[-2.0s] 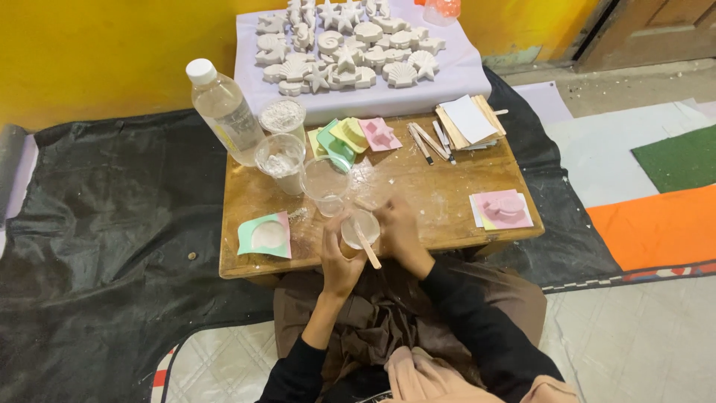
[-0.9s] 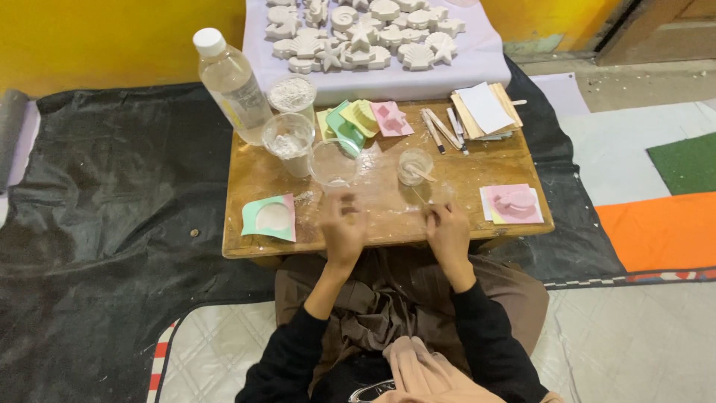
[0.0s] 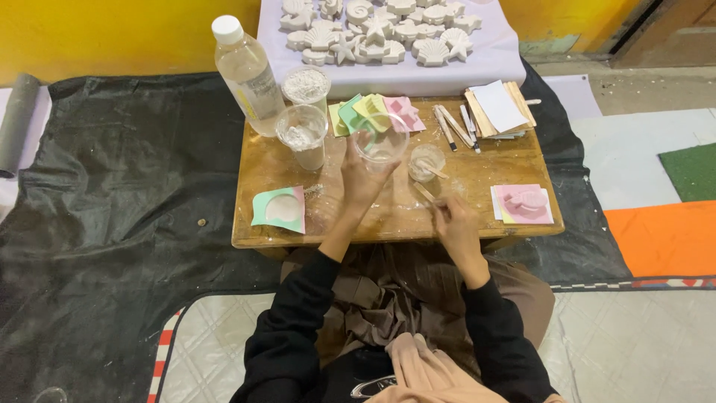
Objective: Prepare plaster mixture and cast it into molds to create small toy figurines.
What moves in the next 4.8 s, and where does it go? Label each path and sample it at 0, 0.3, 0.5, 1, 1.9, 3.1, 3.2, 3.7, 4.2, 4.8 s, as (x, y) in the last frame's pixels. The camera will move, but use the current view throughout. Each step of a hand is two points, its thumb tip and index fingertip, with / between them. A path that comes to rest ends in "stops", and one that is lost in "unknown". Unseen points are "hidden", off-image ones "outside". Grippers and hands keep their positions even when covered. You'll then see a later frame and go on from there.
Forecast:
wooden craft stick: (425, 194) (430, 193) (419, 194) (318, 195) (335, 183) hidden hidden hidden (323, 185) (337, 186)
green and pink silicone mold: (280, 209) (280, 209) (280, 209) (275, 213) (263, 206) (248, 200) (249, 202) (261, 212) (270, 215) (267, 209)
left hand: (402, 163)/(364, 127) (392, 180)/(355, 140) (342, 200)/(316, 176) (264, 203)/(239, 200) (236, 206)/(245, 208) (215, 203)/(227, 200) (215, 205)/(228, 201) (228, 208)/(243, 208) (236, 209)/(240, 206) (236, 205)/(242, 202)
right hand: (434, 207)/(435, 207) (432, 209)/(433, 207) (421, 209)/(423, 207) (321, 210)/(322, 207) (339, 197)/(340, 195) (303, 233)/(310, 225) (308, 206)/(303, 206) (304, 211)/(300, 205) (341, 194)/(339, 192) (278, 224)/(280, 220)

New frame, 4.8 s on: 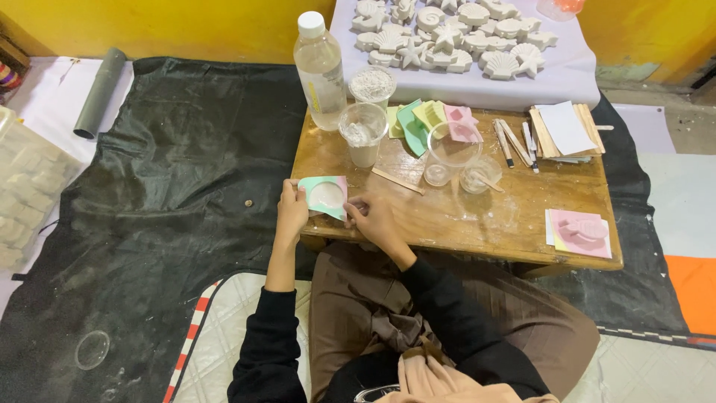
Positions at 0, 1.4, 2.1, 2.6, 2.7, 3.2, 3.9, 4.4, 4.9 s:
small clear mixing cup: (480, 175) (480, 175) (487, 171) (478, 178) (479, 180) (453, 218) (428, 229) (425, 227) (420, 226)
wooden stirring stick: (489, 182) (489, 182) (489, 182) (484, 186) (485, 187) (463, 235) (439, 229) (438, 232) (427, 231)
large clear plastic water cup: (451, 151) (451, 151) (453, 150) (310, 177) (299, 178) (310, 177) stops
green and pink silicone mold: (324, 196) (331, 154) (328, 162) stops
left hand: (300, 188)/(304, 186) (346, 159)/(341, 158) (467, 174)/(438, 144) (332, 193)/(284, 176) (322, 195)/(280, 178) (403, 233)/(386, 211) (441, 246)/(429, 214) (436, 235)/(429, 211) (438, 231)/(426, 209)
right hand: (335, 212)/(337, 208) (431, 197)/(434, 214) (458, 186)/(505, 152) (454, 187)/(494, 157) (455, 188)/(493, 158) (438, 231)/(463, 195) (450, 240)/(445, 238) (450, 246)/(454, 249) (434, 240)/(435, 241)

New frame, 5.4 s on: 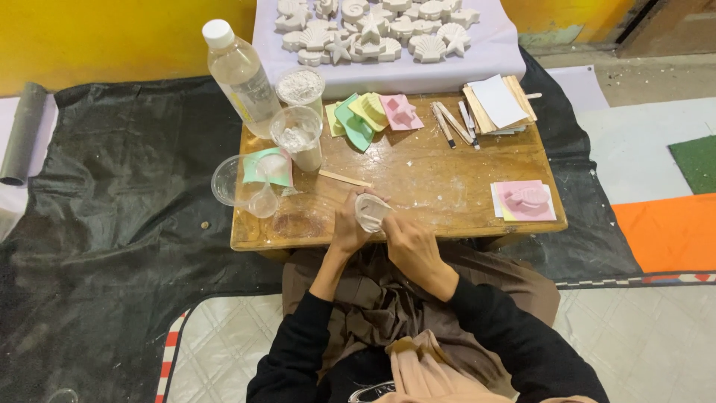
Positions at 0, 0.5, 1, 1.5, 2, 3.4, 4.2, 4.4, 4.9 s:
small clear mixing cup: (373, 213) (371, 212) (376, 212) (373, 211) (374, 217) (395, 193) stops
wooden stirring stick: (375, 219) (373, 219) (385, 206) (385, 203) (383, 210) (401, 189) (408, 180) (408, 180) (414, 182)
large clear plastic water cup: (244, 185) (244, 185) (244, 185) (244, 185) (244, 185) (244, 185) (284, 182) (344, 185) (373, 172)
left hand: (390, 216)/(375, 196) (391, 219)/(375, 195) (380, 212)/(374, 196) (388, 216)/(373, 193) (388, 217)/(375, 198) (369, 188)/(329, 168) (311, 180)/(261, 172) (365, 200)/(341, 156) (380, 200)/(386, 151)
right hand: (385, 225)/(389, 232) (386, 229)/(385, 231) (399, 219)/(396, 219) (399, 218)/(397, 221) (392, 222)/(395, 228) (411, 188)/(411, 191) (418, 183)/(417, 177) (418, 181)/(416, 172) (406, 216)/(408, 205)

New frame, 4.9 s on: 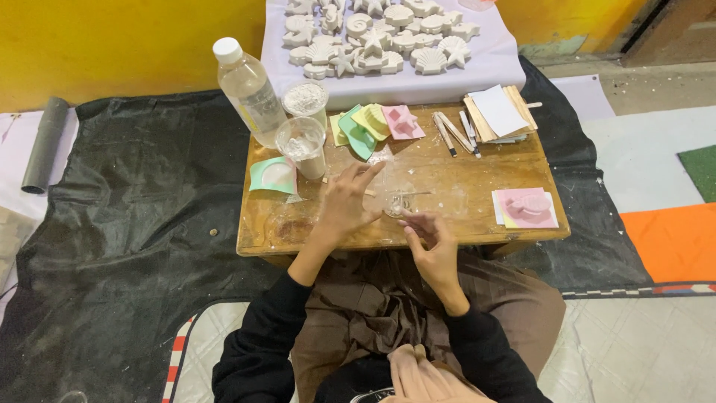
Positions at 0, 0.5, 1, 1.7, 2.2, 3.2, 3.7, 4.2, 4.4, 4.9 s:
small clear mixing cup: (397, 205) (397, 205) (397, 205) (397, 205) (397, 205) (397, 219) (402, 219) stops
wooden stirring stick: (413, 194) (413, 194) (413, 194) (408, 197) (406, 204) (399, 213) (415, 220) (417, 220) (417, 209) (421, 220)
large clear plastic water cup: (373, 185) (374, 187) (376, 187) (298, 195) (260, 205) stops
left hand: (380, 212)/(386, 164) (374, 214)/(388, 166) (375, 212)/(389, 166) (326, 209)/(286, 178) (290, 237)/(256, 233) (407, 234)/(397, 208) (409, 236)/(396, 204) stops
right hand: (404, 229)/(406, 218) (399, 233)/(408, 214) (400, 235)/(408, 215) (407, 201)/(409, 190) (406, 204)/(405, 205) (406, 213)/(403, 222) (423, 214)/(421, 220) (423, 217)/(419, 223) (420, 204)/(416, 213) (417, 219)/(420, 214)

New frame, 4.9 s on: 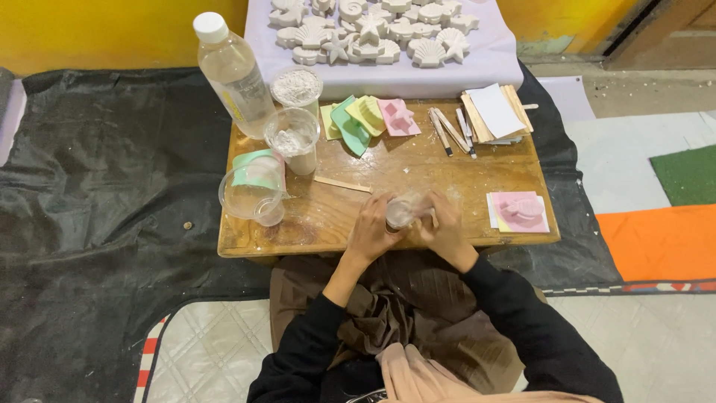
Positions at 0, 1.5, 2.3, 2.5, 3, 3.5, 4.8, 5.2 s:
wooden stirring stick: (421, 212) (420, 208) (423, 222) (418, 223) (428, 219) (433, 214) (437, 203) (435, 217)
left hand: (410, 229)/(397, 195) (410, 232)/(399, 200) (413, 232)/(401, 206) (410, 230)/(400, 206) (413, 233)/(400, 207) (414, 233)/(400, 209) (412, 236)/(412, 201) (406, 238)/(407, 204)
right hand: (415, 210)/(419, 206) (426, 207)/(422, 210) (428, 217)/(423, 225) (412, 218)/(411, 226) (433, 216)/(434, 220) (434, 207)/(437, 213) (435, 199)/(438, 200) (437, 211)/(439, 214)

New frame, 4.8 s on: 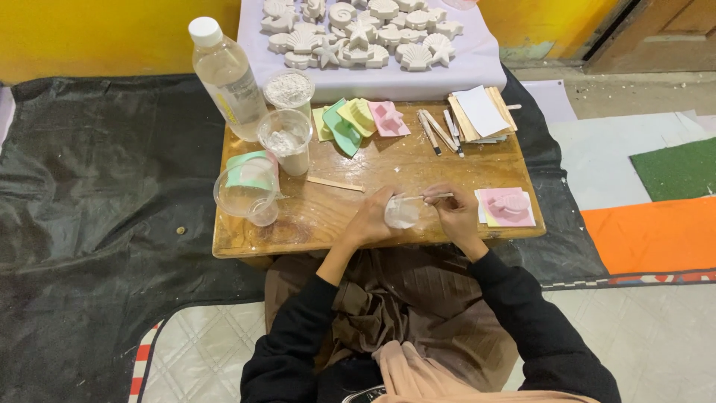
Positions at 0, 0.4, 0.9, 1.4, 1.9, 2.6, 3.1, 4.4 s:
small clear mixing cup: (402, 212) (386, 210) (382, 218) (384, 209) (374, 203) (372, 208) (371, 207) (375, 213)
wooden stirring stick: (426, 197) (424, 211) (411, 207) (406, 212) (399, 222) (396, 215) (401, 219) (386, 210)
left hand: (404, 232)/(403, 197) (398, 233)/(398, 201) (371, 192)/(389, 196) (367, 188)/(379, 188) (357, 187)/(367, 187) (351, 192)/(359, 189) (347, 195)/(356, 191) (368, 192)/(376, 196)
right hand: (425, 195)/(427, 195) (427, 206)/(429, 207) (414, 202)/(413, 206) (410, 208)/(409, 211) (397, 226)/(397, 224) (394, 219)/(395, 217) (397, 215)/(401, 221) (375, 211)/(375, 212)

